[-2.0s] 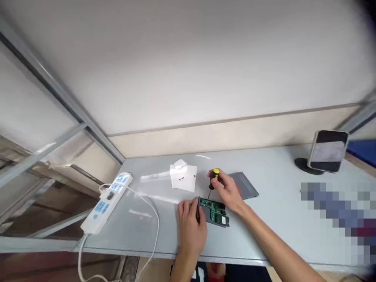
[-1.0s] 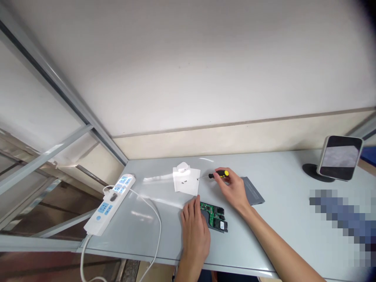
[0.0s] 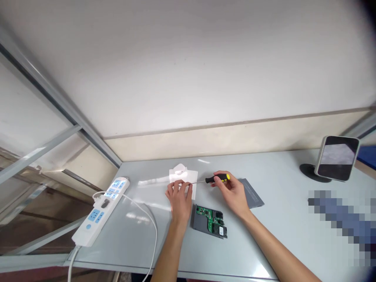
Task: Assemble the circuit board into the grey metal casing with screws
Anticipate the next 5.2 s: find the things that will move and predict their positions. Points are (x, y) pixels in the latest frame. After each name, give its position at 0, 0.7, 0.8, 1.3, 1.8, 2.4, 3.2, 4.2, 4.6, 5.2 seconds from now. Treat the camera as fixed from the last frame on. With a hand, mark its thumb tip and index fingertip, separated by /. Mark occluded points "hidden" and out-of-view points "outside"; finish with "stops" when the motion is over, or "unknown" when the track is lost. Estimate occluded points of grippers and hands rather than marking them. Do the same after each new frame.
black and yellow screwdriver: (216, 179) (219, 178) (218, 179) (221, 179) (228, 178) (225, 196) (225, 197) (224, 199) (224, 202) (219, 200)
left hand: (189, 186)/(191, 185) (191, 187)/(192, 185) (190, 187)/(192, 185) (192, 189)/(196, 187) (193, 192)/(196, 185) (218, 236)/(214, 211) (219, 237)/(218, 212) (219, 234)/(215, 209) (218, 233)/(214, 209) (202, 218)/(205, 200)
right hand: (215, 177)/(214, 175) (217, 176)/(216, 174) (216, 177)/(216, 175) (219, 177)/(221, 171) (230, 176)/(233, 170) (222, 195)/(218, 187) (221, 196)/(218, 189) (221, 200)/(217, 191) (221, 203)/(217, 194) (214, 202)/(211, 199)

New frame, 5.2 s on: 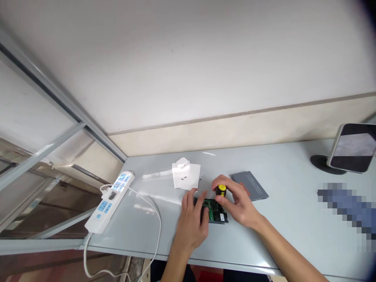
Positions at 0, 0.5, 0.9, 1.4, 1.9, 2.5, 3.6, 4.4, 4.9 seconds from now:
black and yellow screwdriver: (221, 192) (222, 191) (222, 190) (221, 191) (220, 192) (224, 193) (225, 187) (225, 172) (220, 180)
grey casing base with green circuit board: (213, 211) (210, 211) (209, 211) (209, 210) (211, 212) (211, 213) (212, 213) (206, 208) (207, 209)
left hand: (204, 210)/(207, 192) (196, 201)/(201, 199) (195, 202)/(201, 200) (195, 201)/(197, 194) (213, 217)/(215, 199) (213, 217)/(215, 199) (212, 215)/(213, 199) (187, 197)/(191, 193) (193, 199)/(195, 197)
right hand: (215, 194)/(213, 191) (228, 186)/(211, 190) (231, 186)/(216, 190) (229, 186)/(211, 191) (226, 185)/(214, 191) (220, 195)/(221, 189) (220, 180)/(220, 181) (230, 169)/(228, 166) (226, 171)/(220, 172)

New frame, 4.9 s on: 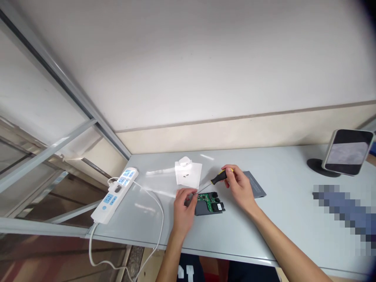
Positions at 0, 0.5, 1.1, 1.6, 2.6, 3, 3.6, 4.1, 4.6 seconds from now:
right hand: (227, 168)/(221, 170) (227, 167)/(222, 169) (227, 169)/(223, 170) (227, 169)/(222, 171) (225, 170)/(221, 171) (227, 170)/(222, 170) (223, 176)/(219, 163) (223, 174)/(222, 163) (217, 180)/(215, 168)

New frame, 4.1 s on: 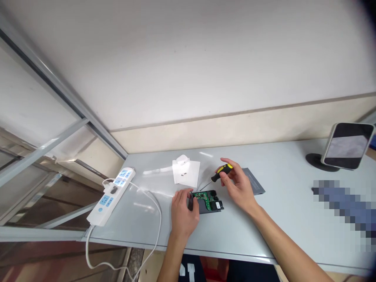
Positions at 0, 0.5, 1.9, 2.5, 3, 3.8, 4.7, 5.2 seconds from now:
black and yellow screwdriver: (220, 173) (217, 177) (207, 177) (204, 177) (205, 175) (201, 182) (261, 190) (250, 201)
grey casing base with green circuit board: (206, 202) (208, 207) (210, 207) (210, 208) (209, 209) (209, 209) (212, 208) (212, 210)
grey metal casing cover with red print: (253, 182) (253, 182) (253, 182) (253, 182) (253, 182) (253, 182) (245, 184) (233, 207)
left hand: (192, 198)/(194, 192) (195, 198)/(198, 190) (195, 198)/(201, 194) (195, 198)/(201, 193) (196, 198)/(202, 193) (195, 198)/(199, 191) (207, 211)/(203, 190) (213, 224)/(206, 198)
right hand: (221, 172)/(220, 160) (215, 178)/(213, 166) (199, 176)/(204, 176) (207, 169)/(194, 173) (209, 168)/(196, 170) (198, 182)/(197, 178) (251, 193)/(248, 180) (242, 212)/(229, 196)

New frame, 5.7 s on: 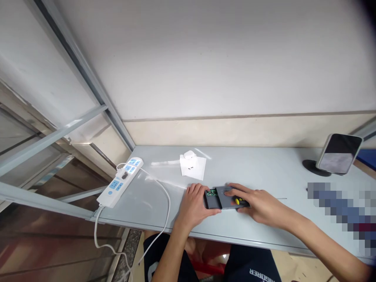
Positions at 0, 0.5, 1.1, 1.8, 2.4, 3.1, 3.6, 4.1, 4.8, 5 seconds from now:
black and yellow screwdriver: (241, 202) (237, 205) (236, 205) (261, 159) (221, 167) (219, 169) (225, 164) (242, 161) (259, 157) (255, 159)
grey casing base with green circuit board: (212, 199) (219, 207) (219, 209) (225, 205) (221, 198) (221, 198) (220, 198) (217, 197) (227, 178) (229, 177)
grey metal casing cover with red print: (229, 197) (222, 198) (222, 199) (225, 196) (218, 189) (218, 189) (218, 189) (215, 192) (223, 180) (224, 177)
left hand: (221, 212)/(211, 192) (207, 203)/(212, 187) (206, 200)/(213, 185) (223, 213)/(221, 195) (216, 204)/(215, 187) (217, 204)/(215, 187) (216, 206)/(216, 188) (221, 212)/(224, 191) (240, 191)/(225, 161) (232, 178)/(221, 160)
right hand: (245, 205)/(227, 195) (233, 209)/(220, 196) (233, 209)/(220, 199) (265, 147)/(254, 152) (218, 169)/(216, 165) (217, 170)/(215, 166) (224, 163)/(221, 161) (248, 155)/(243, 160) (267, 149)/(258, 155) (261, 150)/(253, 155)

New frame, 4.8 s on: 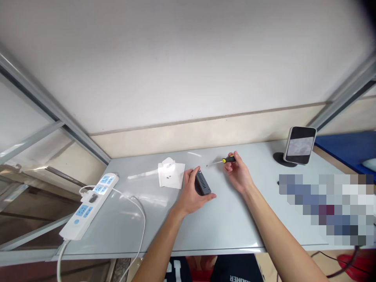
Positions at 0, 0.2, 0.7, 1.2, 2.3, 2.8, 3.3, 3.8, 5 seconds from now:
black and yellow screwdriver: (229, 160) (226, 162) (219, 164) (218, 164) (221, 163) (220, 164) (221, 162) (223, 161) (232, 156)
left hand: (215, 197)/(199, 167) (204, 186)/(194, 167) (196, 180)/(197, 179) (194, 178)/(195, 178) (194, 179)/(195, 179) (194, 178)/(195, 180) (194, 178)/(195, 180) (194, 177)/(194, 181) (216, 201)/(202, 173)
right hand: (235, 151)/(229, 158) (230, 153)/(225, 158) (222, 155)/(219, 160) (223, 155)/(221, 160) (223, 163)/(223, 156) (221, 165)/(222, 158) (224, 162)/(224, 157) (226, 160)/(225, 155) (237, 152)/(234, 151)

